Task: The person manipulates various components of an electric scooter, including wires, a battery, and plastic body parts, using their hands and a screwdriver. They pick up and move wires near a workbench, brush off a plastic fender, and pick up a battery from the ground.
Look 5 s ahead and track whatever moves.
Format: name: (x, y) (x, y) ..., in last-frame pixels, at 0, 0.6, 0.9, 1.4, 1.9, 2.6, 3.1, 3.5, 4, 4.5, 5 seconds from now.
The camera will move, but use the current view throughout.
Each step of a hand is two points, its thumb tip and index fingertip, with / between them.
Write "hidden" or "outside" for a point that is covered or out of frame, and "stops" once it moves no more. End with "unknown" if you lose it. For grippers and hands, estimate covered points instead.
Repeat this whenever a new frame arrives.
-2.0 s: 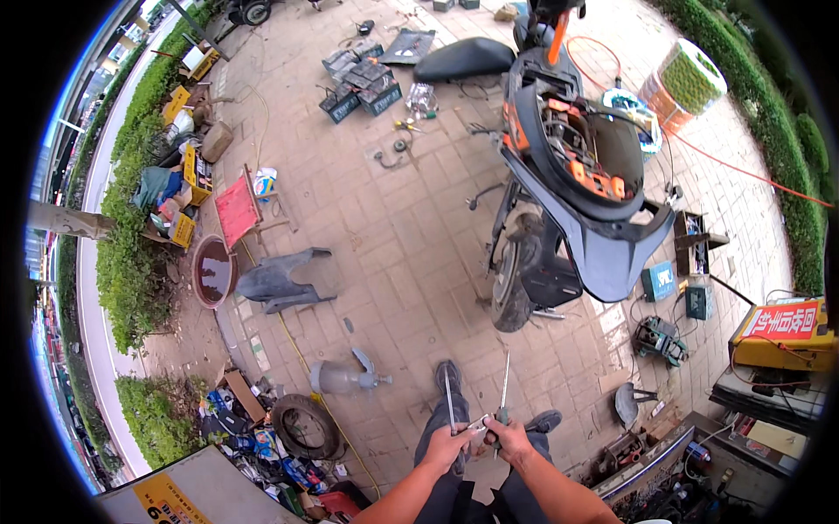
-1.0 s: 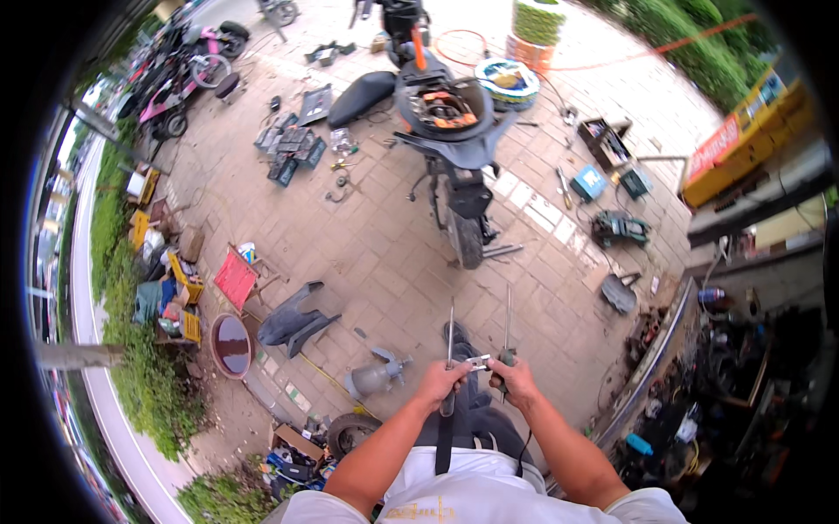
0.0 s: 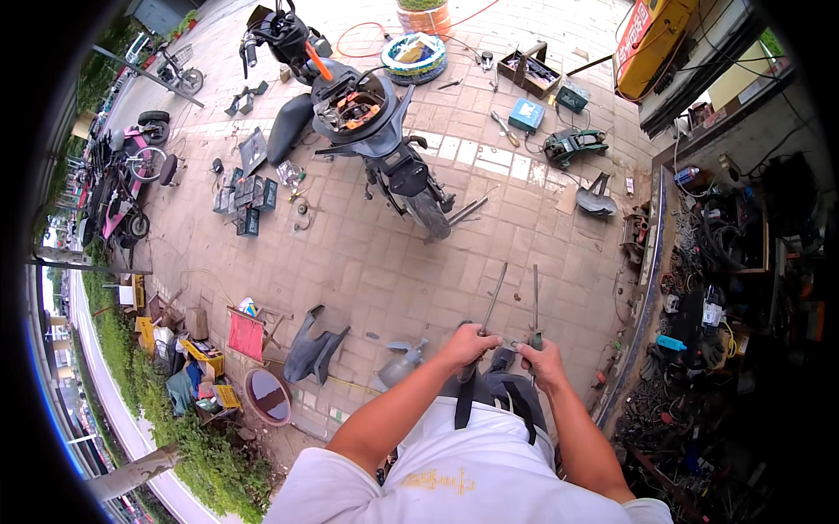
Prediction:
black-handled long screwdriver: (485, 325) (483, 337) (493, 313) (597, 361) (629, 365) (646, 371) (624, 383) (660, 439) (627, 469) (662, 461) hidden
green-handled screwdriver: (535, 327) (584, 356) (599, 427) (618, 503) (633, 509) (599, 475) hidden hidden hidden hidden hidden
small metal bracket: (509, 346) (560, 347) (600, 407) (630, 486) (638, 493) hidden hidden hidden hidden hidden hidden
left hand: (500, 341)/(495, 343) (501, 317)/(495, 326) (505, 317)/(499, 325) (607, 362)/(597, 366) (636, 369)/(624, 372) (650, 375)/(641, 375) (634, 382)/(626, 383) (669, 443)/(662, 447) (641, 416)/(632, 409) (598, 372)/(591, 369) (624, 354)/(618, 349)
right hand: (520, 346)/(524, 348) (564, 357)/(562, 360) (597, 415)/(594, 417) (624, 488)/(624, 487) (641, 500)/(636, 497) (597, 474)/(592, 473) (628, 481)/(621, 491) (641, 451)/(640, 445) (617, 479)/(621, 480) (646, 476)/(650, 477) unknown

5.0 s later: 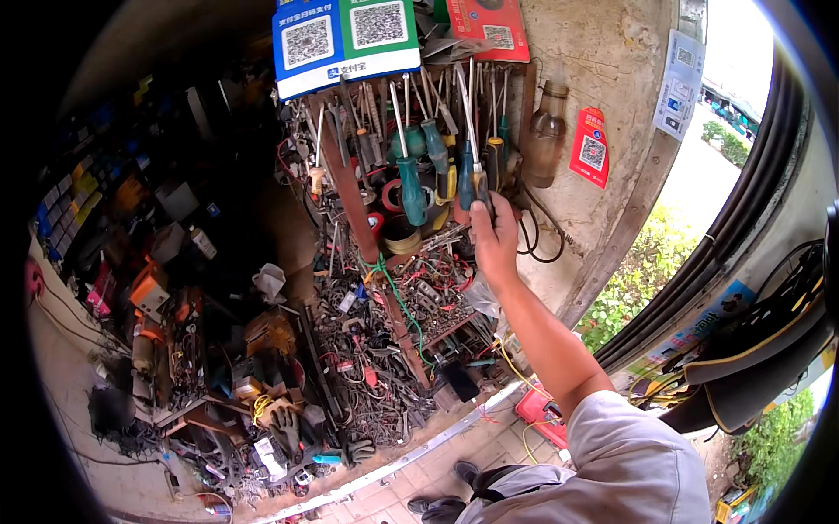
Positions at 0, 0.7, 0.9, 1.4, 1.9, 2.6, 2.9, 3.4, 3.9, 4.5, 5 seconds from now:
left hand: (385, 523)/(387, 522) outside outside outside unknown
right hand: (476, 208)/(475, 201) (459, 202)/(450, 195) (491, 215)/(480, 206) outside outside outside outside outside outside outside outside

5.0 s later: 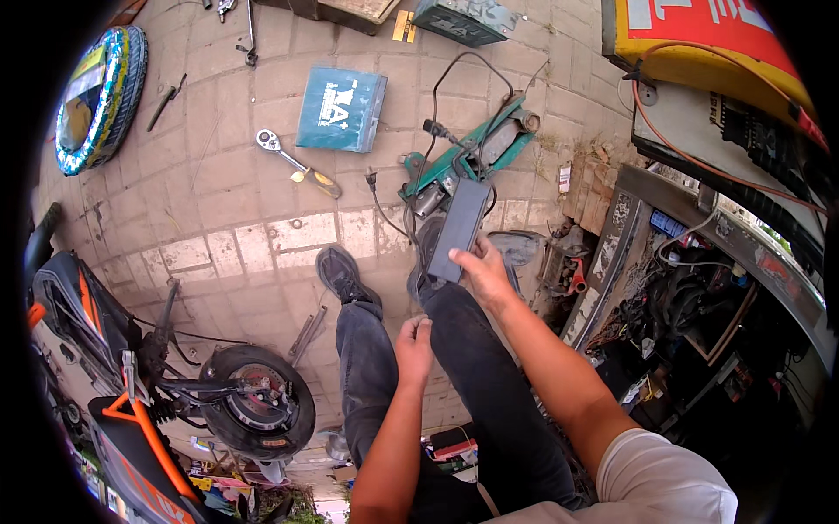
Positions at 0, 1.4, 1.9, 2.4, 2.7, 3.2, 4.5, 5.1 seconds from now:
black battery charger with cables: (459, 231) (604, 520) outside hidden hidden hidden hidden hidden
gray plastic fender with brackets: (516, 249) (516, 249) (516, 249) (516, 249) (516, 249) (516, 249) (527, 259) (573, 372)
left hand: (425, 322)/(428, 320) (356, 446)/(348, 435) (471, 447)/(459, 444) (559, 458)/(550, 453) (490, 504)/(478, 500) (466, 519)/(458, 515) (441, 514)/(436, 512) (412, 482)/(403, 473)
right hand: (455, 252)/(459, 234) outside/(604, 519) outside (657, 505)/(659, 502) (630, 445)/(632, 440) (587, 423)/(581, 414) (557, 301)/(552, 300) (573, 394)/(568, 392)

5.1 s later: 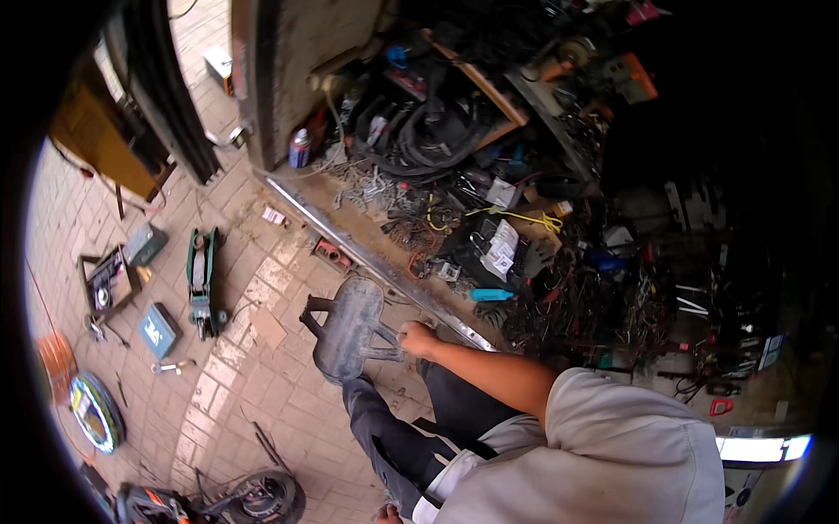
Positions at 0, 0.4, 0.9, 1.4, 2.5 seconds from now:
gray plastic fender with brackets: (349, 329) (518, 275) (637, 138) hidden hidden
left hand: (393, 507)/(386, 503) (343, 468)/(335, 467) (386, 475)/(376, 469) outside outside
right hand: (402, 338)/(405, 339) (557, 329)/(552, 327) (630, 187)/(625, 191) (561, 142)/(563, 146) (411, 322)/(405, 311)

